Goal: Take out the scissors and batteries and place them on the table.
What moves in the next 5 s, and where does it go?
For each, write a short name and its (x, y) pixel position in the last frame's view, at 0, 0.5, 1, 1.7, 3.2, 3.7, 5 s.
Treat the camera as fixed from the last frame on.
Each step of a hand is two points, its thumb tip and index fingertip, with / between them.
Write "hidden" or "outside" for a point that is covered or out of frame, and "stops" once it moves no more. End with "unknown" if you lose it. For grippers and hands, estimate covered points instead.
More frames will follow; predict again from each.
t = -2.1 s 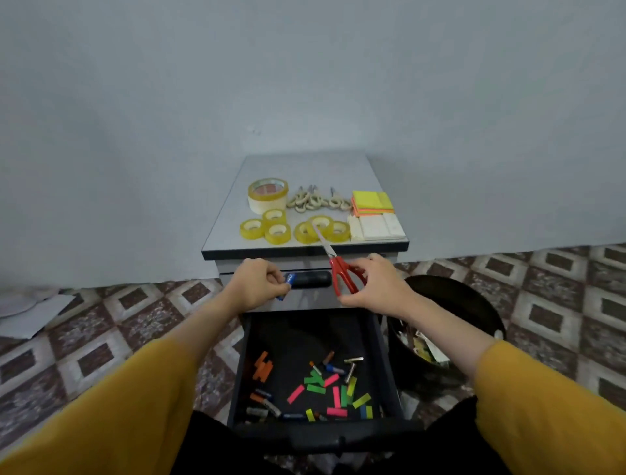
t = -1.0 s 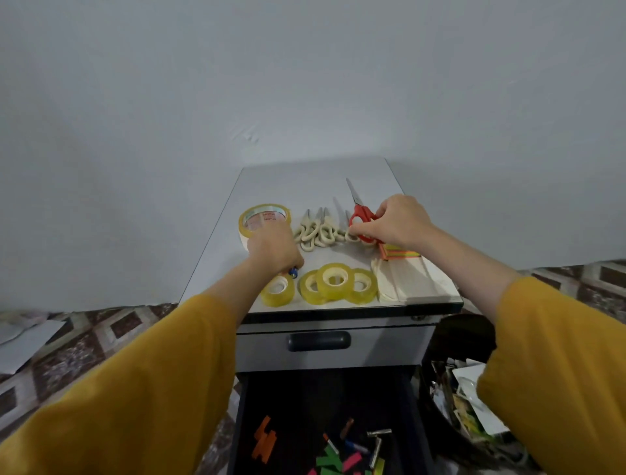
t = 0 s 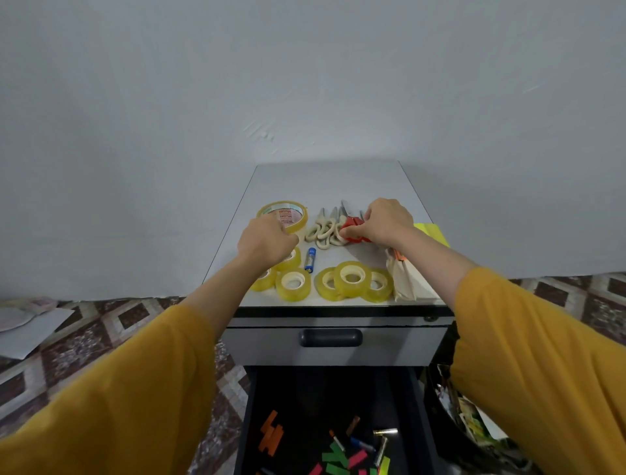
white battery: outside outside outside outside outside (317, 448) (315, 257)
blue battery: (362, 445) (362, 445) (362, 445) (360, 444) (362, 441) (367, 418) (357, 244)
left hand: (288, 237)/(284, 245) (297, 290)/(296, 306) (311, 400)/(310, 423) (286, 467)/(289, 470) (298, 468)/(292, 461) (317, 443)/(314, 433) (319, 246)/(320, 246)
right hand: (339, 231)/(372, 229) (379, 263)/(360, 263) (375, 381)/(350, 377) (368, 446)/(364, 444) (361, 448)/(364, 437) (368, 430)/(372, 427) (351, 237)/(358, 233)

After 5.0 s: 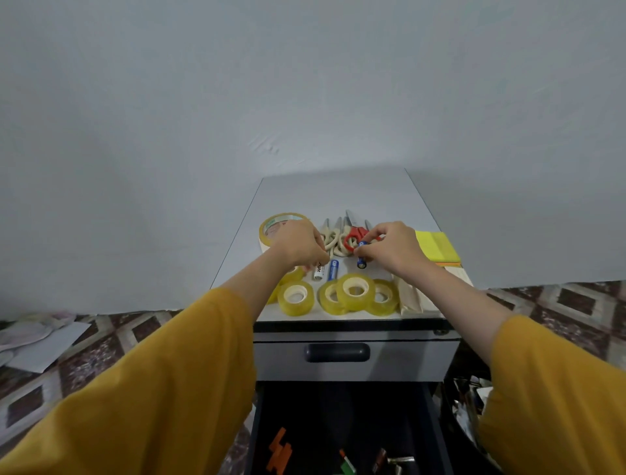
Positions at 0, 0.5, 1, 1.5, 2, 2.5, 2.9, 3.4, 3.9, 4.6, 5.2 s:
white battery: (318, 269) (305, 273) stops
blue battery: (361, 255) (356, 258) (338, 267) (323, 271) stops
shiny gold battery: (401, 459) (401, 459) (401, 459) (401, 459) (401, 459) (401, 459) (401, 459) (401, 459) (401, 459) outside outside
left hand: (322, 258)/(323, 257) (305, 264)/(302, 261) (292, 251)/(299, 253) (284, 254)/(288, 258) (290, 259)/(290, 264) (288, 258)/(290, 264) (310, 301)/(311, 311) (315, 438)/(317, 446) outside outside outside
right hand: (355, 248)/(361, 243) (345, 254)/(354, 243) (332, 268)/(341, 258) (330, 265)/(322, 262) (319, 272)/(327, 264) (333, 252)/(331, 254) (341, 281)/(334, 283) (370, 419)/(364, 428) (404, 467)/(399, 468) outside outside/(391, 471)

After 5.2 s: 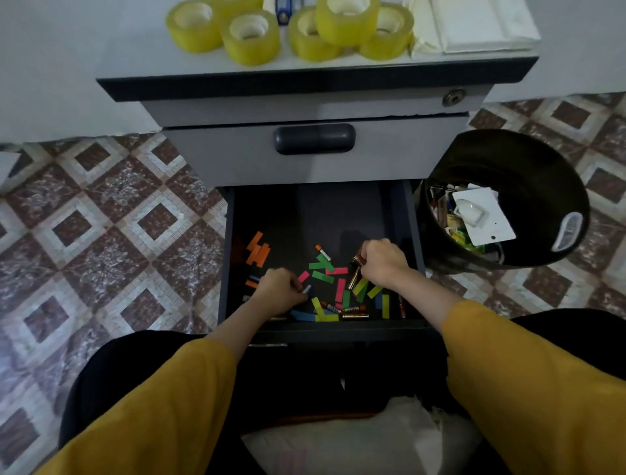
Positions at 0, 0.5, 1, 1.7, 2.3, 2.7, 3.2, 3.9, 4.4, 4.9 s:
blue battery: (305, 291) (317, 269) (327, 202) outside outside outside stops
shiny gold battery: (360, 261) (363, 241) (395, 181) outside outside outside outside outside stops
left hand: (306, 294)/(302, 293) (319, 276)/(312, 263) (333, 199)/(335, 171) outside outside outside outside outside (282, 50)/(284, 64) (299, 238)/(300, 244)
right hand: (367, 265)/(363, 257) (369, 250)/(365, 241) (399, 184)/(389, 160) (419, 0)/outside outside outside outside outside (342, 20)/(336, 20) (344, 208)/(341, 212)

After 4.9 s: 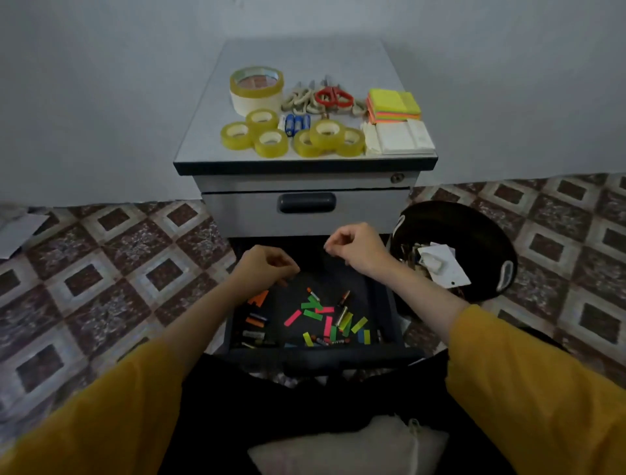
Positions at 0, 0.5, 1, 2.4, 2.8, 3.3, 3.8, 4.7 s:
gold battery: (340, 316) (340, 316) (340, 316) (328, 299) (327, 265) (323, 178) (290, 97) (285, 105)
copper and black battery: (344, 298) (344, 298) (343, 300) (345, 289) (353, 261) (357, 151) (352, 102) (322, 119)
left hand: (296, 268)/(296, 271) (293, 310)/(293, 311) (317, 332)/(321, 329) (330, 304)/(325, 302) (327, 271)/(325, 268) (325, 187)/(321, 175) (291, 102)/(286, 77) (288, 110)/(283, 91)
right hand: (328, 246)/(326, 249) (349, 293)/(341, 294) (351, 299)/(337, 294) (345, 297)/(344, 294) (349, 266)/(354, 260) (351, 158)/(357, 146) (347, 108)/(351, 93) (332, 113)/(325, 119)

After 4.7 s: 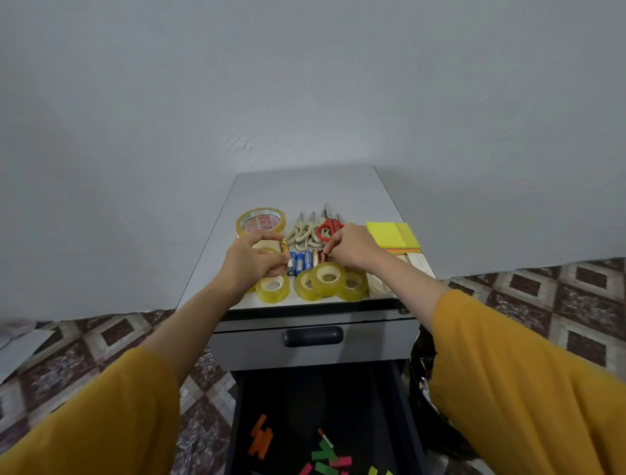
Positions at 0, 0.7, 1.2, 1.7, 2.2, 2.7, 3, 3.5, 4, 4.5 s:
gold battery: (286, 253) (334, 253) stops
left hand: (288, 258)/(284, 240) (337, 250)/(335, 237) (342, 256)/(338, 243) (334, 256)/(333, 243) (331, 247)/(333, 248) (308, 254)/(316, 251) (313, 334)/(312, 334) (297, 459)/(297, 470) outside outside
right hand: (332, 249)/(326, 254) (364, 236)/(353, 237) (346, 269)/(352, 257) (342, 294)/(346, 262) (342, 291)/(350, 262) (351, 289)/(355, 267) (373, 334)/(368, 345) (374, 449)/(366, 455) outside outside

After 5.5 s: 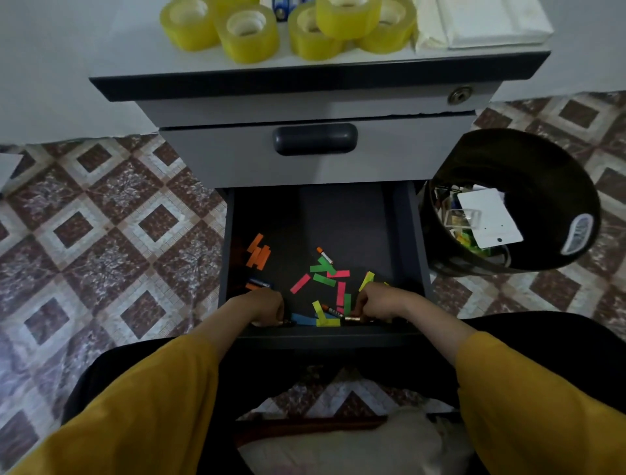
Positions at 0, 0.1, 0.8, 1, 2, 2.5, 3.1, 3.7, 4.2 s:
gold battery with black end: (285, 321) (286, 316) (340, 248) (361, 196) outside outside outside stops
gold battery with black end: (355, 318) (355, 312) (408, 232) (440, 176) (534, 23) outside outside outside outside
left hand: (279, 316)/(276, 319) (282, 315)/(281, 315) (340, 249)/(348, 220) (365, 197)/(366, 165) outside outside outside (192, 6)/outside outside
right hand: (361, 309)/(358, 316) (365, 306)/(353, 309) (405, 238)/(394, 216) (437, 178)/(426, 151) (521, 24)/outside outside outside outside outside

